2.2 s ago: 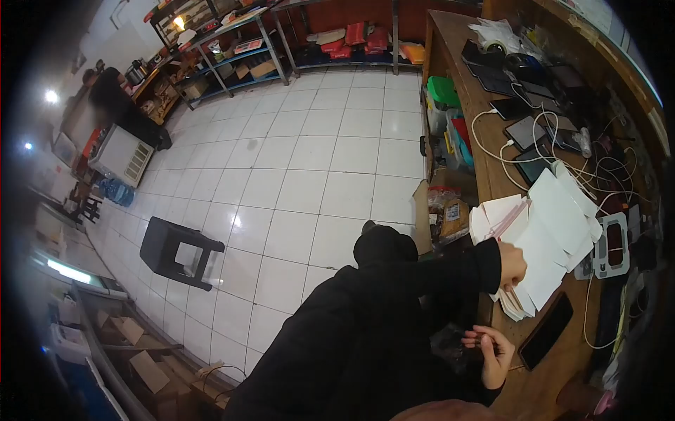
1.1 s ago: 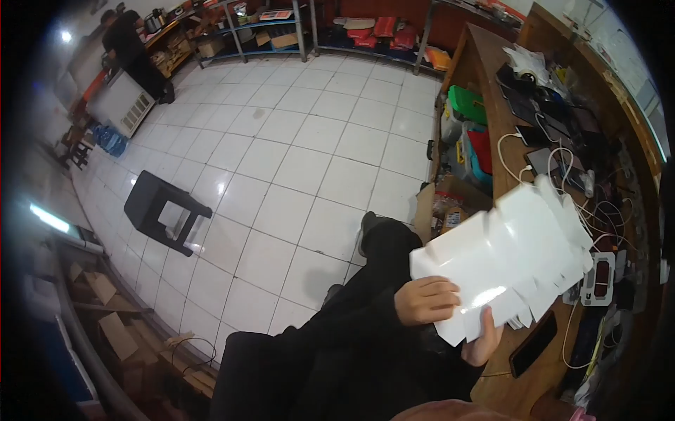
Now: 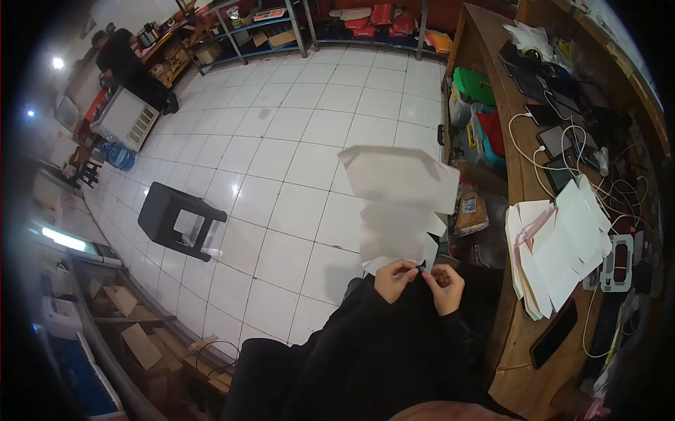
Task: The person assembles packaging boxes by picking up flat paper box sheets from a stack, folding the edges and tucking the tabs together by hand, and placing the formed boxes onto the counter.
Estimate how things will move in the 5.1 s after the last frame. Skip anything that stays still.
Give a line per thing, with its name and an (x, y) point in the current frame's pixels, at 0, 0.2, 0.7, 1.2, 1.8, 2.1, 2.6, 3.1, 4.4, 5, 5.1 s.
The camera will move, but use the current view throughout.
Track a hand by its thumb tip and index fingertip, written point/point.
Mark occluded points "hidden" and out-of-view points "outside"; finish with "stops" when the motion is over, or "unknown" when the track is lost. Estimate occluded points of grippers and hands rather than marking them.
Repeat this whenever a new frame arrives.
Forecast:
printed paper food box: (399, 205) (401, 197) (356, 223) (375, 247) (340, 252) (341, 244) (347, 242) (346, 259) (338, 237) (333, 260) (332, 262)
left hand: (415, 270)/(414, 266) (411, 272)/(411, 271) (402, 270)/(400, 259) (367, 272)/(366, 262) (361, 272)/(358, 265) (368, 270)/(358, 264) (364, 266)/(353, 264) (370, 280)/(359, 261) (383, 286)/(378, 252) (351, 262)/(346, 250) (349, 260)/(343, 250)
right hand: (425, 273)/(430, 271) (422, 272)/(427, 270) (404, 275)/(406, 262) (385, 266)/(399, 231) (382, 274)/(384, 267) (386, 267)/(389, 261) (386, 267)/(393, 261) (382, 276)/(387, 270) (378, 268)/(385, 232) (386, 269)/(388, 258) (379, 268)/(381, 259)

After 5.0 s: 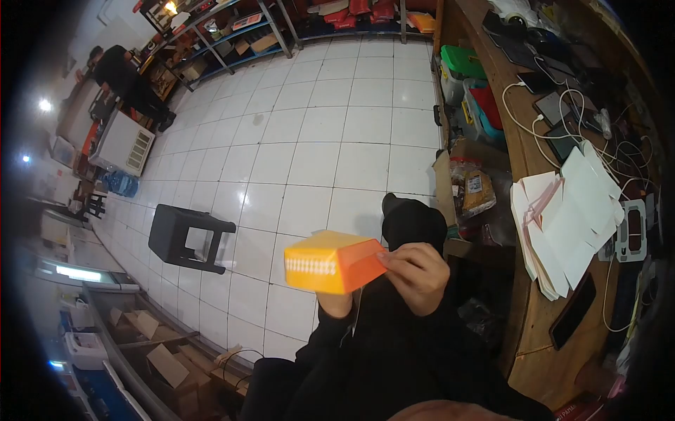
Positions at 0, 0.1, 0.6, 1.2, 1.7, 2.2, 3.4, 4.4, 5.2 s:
printed paper food box: (333, 263) (332, 265) (331, 270) (322, 255) (376, 229) (346, 279) (335, 289) (335, 279) (370, 241)
left hand: (353, 262)/(347, 251) (351, 261)/(344, 250) (363, 267)/(353, 255) (349, 270)/(349, 264) (407, 307)/(409, 281) (381, 283)/(381, 277) (361, 263)/(358, 261) (387, 268)/(384, 267) (341, 259)/(365, 239)
right hand: (387, 267)/(386, 256) (380, 266)/(380, 257) (386, 270)/(385, 260) (364, 303)/(350, 278) (428, 251)/(421, 240) (421, 279)/(417, 263) (417, 279)/(418, 274) (399, 269)/(396, 263) (403, 265)/(399, 250)

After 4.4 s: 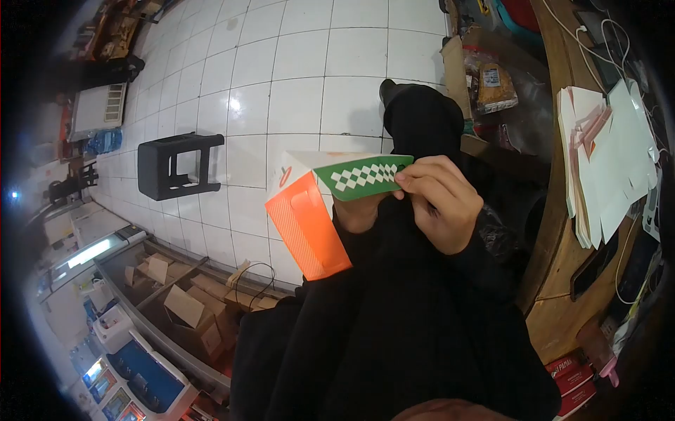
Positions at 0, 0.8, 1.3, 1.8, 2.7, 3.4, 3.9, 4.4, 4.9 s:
printed paper food box: (322, 200) (367, 144) (372, 191) (394, 198) (401, 192) (416, 226) (418, 232) (407, 240) (413, 242)
left hand: (393, 178)/(390, 177) (322, 175)/(358, 141) (346, 176)/(358, 170) (381, 175)/(388, 169) (394, 174)/(396, 169) (410, 171)/(406, 168) (406, 179)/(399, 175) (379, 191)/(377, 193) (381, 184)/(375, 179)
right hand: (411, 184)/(408, 176) (418, 178)/(412, 158) (406, 184)/(406, 176) (433, 171)/(437, 168) (440, 166)/(442, 162) (427, 177)/(428, 166) (417, 184)/(417, 176) (394, 203)/(395, 197) (401, 194)/(405, 191)

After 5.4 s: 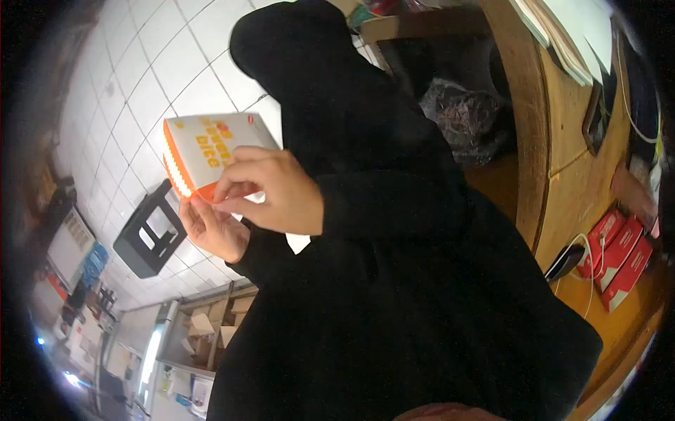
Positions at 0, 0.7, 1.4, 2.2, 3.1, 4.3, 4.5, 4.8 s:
printed paper food box: (221, 158) (203, 176) (180, 192) (206, 187) (207, 187) (247, 287) (290, 324) (294, 314)
left hand: (192, 201)/(189, 195) (214, 173)/(209, 162) (217, 192)/(210, 193) (196, 175)/(203, 146) (245, 145)/(216, 126) (211, 378)/(126, 274) (173, 368)/(162, 250) (172, 253)/(206, 258)
right hand: (225, 208)/(224, 199) (218, 174)/(211, 164) (215, 189)/(202, 177) (254, 141)/(213, 140) (251, 129)/(249, 113) (245, 108)/(200, 19) (386, 204)/(259, 134) (208, 300)/(207, 208)

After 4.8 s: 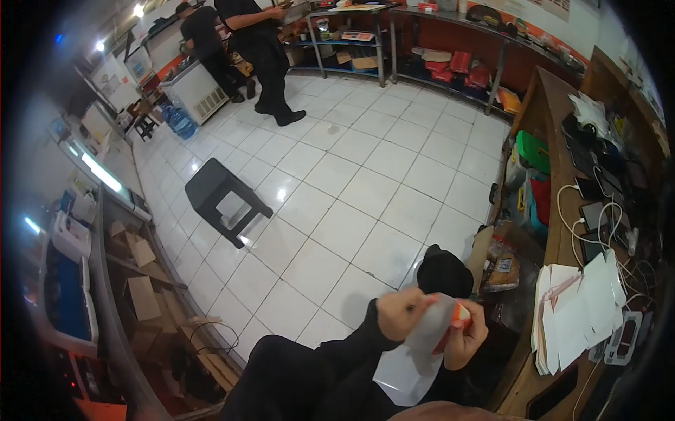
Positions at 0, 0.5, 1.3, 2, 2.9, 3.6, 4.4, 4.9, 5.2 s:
printed paper food box: (422, 347) (430, 319) (451, 318) outside outside stops
printed paper food box: (585, 310) (585, 310) (585, 310) (585, 310) (588, 307) (597, 322) (434, 307) (429, 273) (424, 276)
left hand: (437, 298)/(419, 308) (423, 310)/(409, 315) (421, 287)/(439, 292) (459, 289)/(465, 282) (412, 270)/(424, 273) (417, 288)/(424, 279) (444, 320)/(444, 313) (426, 294)/(428, 291) (427, 292)/(426, 275)
right hand: (457, 314)/(459, 305) (464, 303)/(454, 313) (476, 327)/(468, 310) outside (556, 340)/(560, 329) (589, 348)/(593, 355) (462, 301)/(468, 309) (429, 304)/(450, 275) (439, 303)/(450, 282)

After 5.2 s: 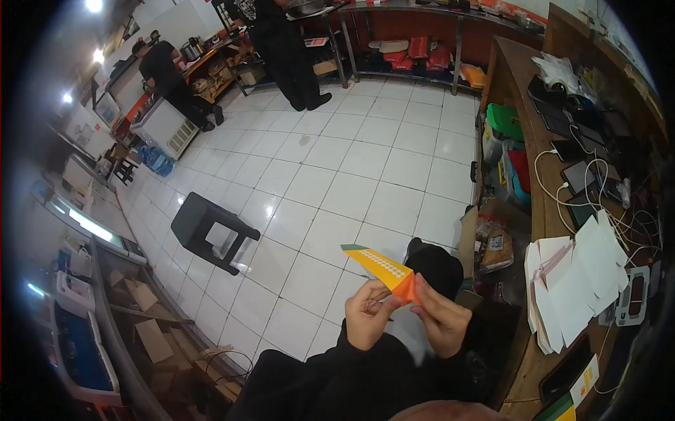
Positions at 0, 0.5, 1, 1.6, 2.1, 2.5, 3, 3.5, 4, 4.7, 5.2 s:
printed paper food box: (392, 282) (397, 275) (399, 267) (405, 269) (400, 273) (397, 278) (392, 280) (390, 271) (392, 276) (379, 286) (381, 268)
left hand: (397, 299)/(393, 282) (406, 298)/(400, 297) (404, 296)/(400, 291) (407, 290)/(404, 283) (412, 295)/(407, 269) (410, 302)/(410, 277) (409, 302)/(409, 281) (404, 300)/(396, 276) (418, 319)/(428, 275) (404, 295)/(402, 282) (401, 297)/(398, 292)
right hand: (413, 307)/(418, 286) (435, 293)/(438, 289) (426, 291)/(435, 291) (430, 296)/(439, 288) (420, 304)/(429, 297) (424, 301)/(431, 296) (418, 300)/(424, 297) (412, 306)/(407, 289) (438, 286)/(444, 262) (430, 289)/(431, 280) (421, 295)/(423, 289)

